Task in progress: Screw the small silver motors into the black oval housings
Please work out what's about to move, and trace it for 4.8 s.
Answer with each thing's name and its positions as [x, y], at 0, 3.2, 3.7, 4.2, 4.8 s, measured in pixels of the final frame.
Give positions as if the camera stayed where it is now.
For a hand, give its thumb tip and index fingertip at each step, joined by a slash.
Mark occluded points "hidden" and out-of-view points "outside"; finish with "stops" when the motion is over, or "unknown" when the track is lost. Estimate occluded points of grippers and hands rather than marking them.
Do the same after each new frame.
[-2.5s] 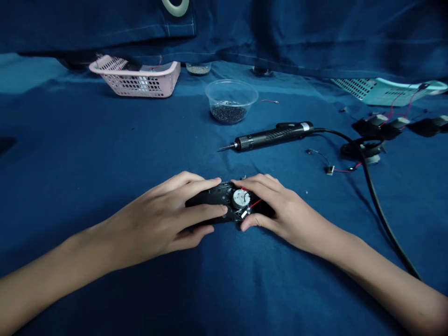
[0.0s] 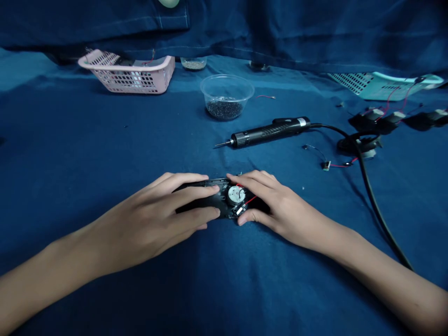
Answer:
black oval housing with silver motor: [212, 199] [209, 188] [209, 188] [209, 188] [212, 199]

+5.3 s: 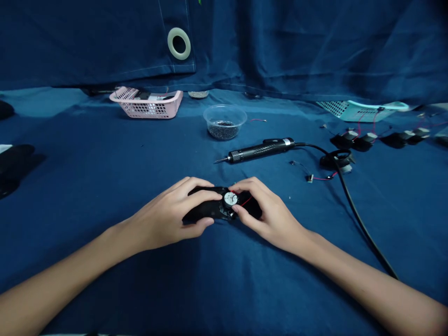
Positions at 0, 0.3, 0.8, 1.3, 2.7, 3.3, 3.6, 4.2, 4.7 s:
left hand: [209, 219]/[220, 198] [206, 212]/[218, 197] [209, 218]/[214, 205] [211, 222]/[214, 208] [209, 222]/[212, 211] [208, 220]/[213, 211] [212, 221]/[214, 214] [224, 212]/[215, 218] [226, 204]/[219, 213]
right hand: [235, 208]/[230, 192] [234, 208]/[231, 194] [234, 207]/[231, 194] [233, 207]/[229, 195] [227, 221]/[221, 186] [223, 228]/[219, 189] [223, 228]/[219, 189] [223, 229]/[221, 192] [225, 224]/[218, 187]

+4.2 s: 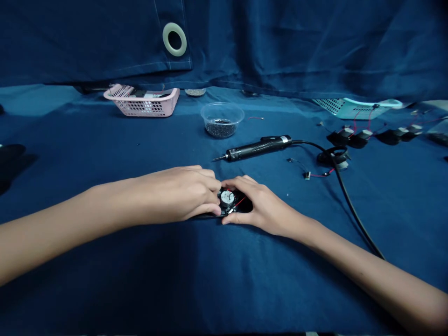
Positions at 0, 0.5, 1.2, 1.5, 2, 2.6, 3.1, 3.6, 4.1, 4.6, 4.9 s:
black oval housing with silver motor: [216, 203] [205, 205] [221, 225] [231, 206] [226, 207] [232, 209] [232, 210] [231, 212] [230, 212] [232, 207] [231, 207]
left hand: [221, 211]/[212, 216] [223, 202]/[216, 211] [225, 210]/[218, 199] [227, 214]/[198, 209] [219, 238]/[219, 195] [229, 236]/[224, 201] [224, 236]/[228, 195] [209, 221]/[222, 189] [201, 213]/[221, 187] [197, 197]/[201, 190] [192, 187]/[199, 175]
right hand: [220, 227]/[218, 190] [222, 222]/[215, 185] [250, 196]/[240, 182] [240, 221]/[232, 192] [233, 235]/[218, 208] [232, 231]/[218, 208] [232, 236]/[219, 207] [229, 232]/[223, 200] [223, 231]/[223, 199] [227, 222]/[226, 193] [228, 222]/[226, 193]

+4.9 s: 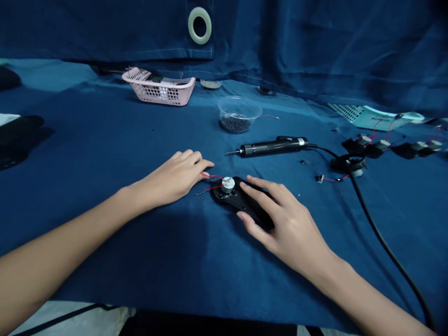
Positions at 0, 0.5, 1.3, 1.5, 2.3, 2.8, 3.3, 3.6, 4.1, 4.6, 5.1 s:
left hand: [207, 176]/[214, 166] [216, 193]/[236, 174] [227, 188]/[232, 183] [227, 200]/[234, 183] [223, 205]/[235, 183] [234, 207]/[247, 184] [237, 212]/[244, 182] [244, 113]/[244, 114] [237, 124]/[236, 125] [233, 116]/[235, 117] [258, 116]/[267, 120]
right hand: [243, 213]/[242, 185] [246, 212]/[242, 190] [245, 212]/[239, 193] [243, 211]/[238, 192] [245, 212]/[238, 193] [247, 212]/[237, 195] [250, 207]/[243, 184] [286, 134]/[293, 136] [272, 136]/[266, 155] [272, 141]/[267, 156] [274, 141]/[267, 153]

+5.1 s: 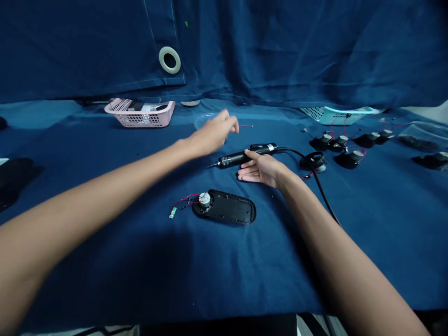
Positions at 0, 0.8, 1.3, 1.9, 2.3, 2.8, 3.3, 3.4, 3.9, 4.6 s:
black corded electric screwdriver: [247, 156] [249, 154] [270, 141] [289, 130] [283, 133] [281, 134] [278, 136] [277, 136] [276, 136] [273, 138]
left hand: [226, 133]/[235, 134] [235, 148]/[239, 151] [238, 135]/[245, 139] [201, 141]/[201, 155] [188, 137]/[194, 143] [196, 145]/[200, 144] [202, 149]/[204, 144] [203, 149]/[205, 145] [204, 151]/[203, 150] [208, 154]/[203, 154]
right hand: [245, 151]/[241, 162] [249, 145]/[244, 154] [257, 139]/[258, 142] [278, 124]/[274, 131] [272, 126]/[267, 131] [269, 128]/[264, 133] [265, 129]/[263, 135] [264, 129]/[262, 135] [263, 130]/[262, 137] [259, 133]/[261, 140]

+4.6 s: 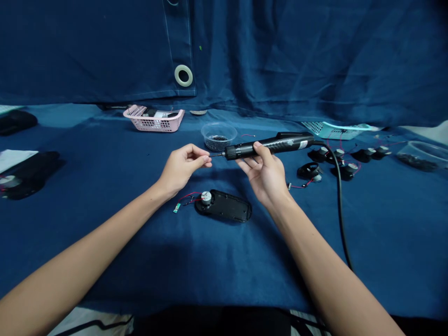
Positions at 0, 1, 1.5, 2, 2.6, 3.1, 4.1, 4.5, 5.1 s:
black oval housing with silver motor: [223, 205] [223, 205] [223, 205] [223, 205] [200, 171] [194, 164] [216, 196] stops
black corded electric screwdriver: [268, 147] [259, 154] [259, 155] [270, 150] [282, 148] [285, 149] [284, 149] [283, 149] [289, 145]
tiny black screw: [211, 155] [210, 158] [211, 158] [219, 149] [229, 141] [233, 140] [234, 141] [233, 142] [229, 148]
left hand: [212, 158]/[208, 157] [207, 160]/[209, 159] [208, 160]/[209, 158] [203, 178]/[197, 155] [200, 183]/[214, 176] [187, 162]/[213, 170] [206, 208]/[212, 180] [192, 201]/[198, 185] [206, 208]/[211, 183]
right hand: [256, 142]/[258, 148] [251, 147]/[251, 154] [250, 148]/[250, 155] [264, 143]/[261, 147] [276, 140]/[272, 142] [280, 140]/[276, 141] [280, 140]/[277, 142] [278, 141]/[276, 142] [281, 137]/[278, 142]

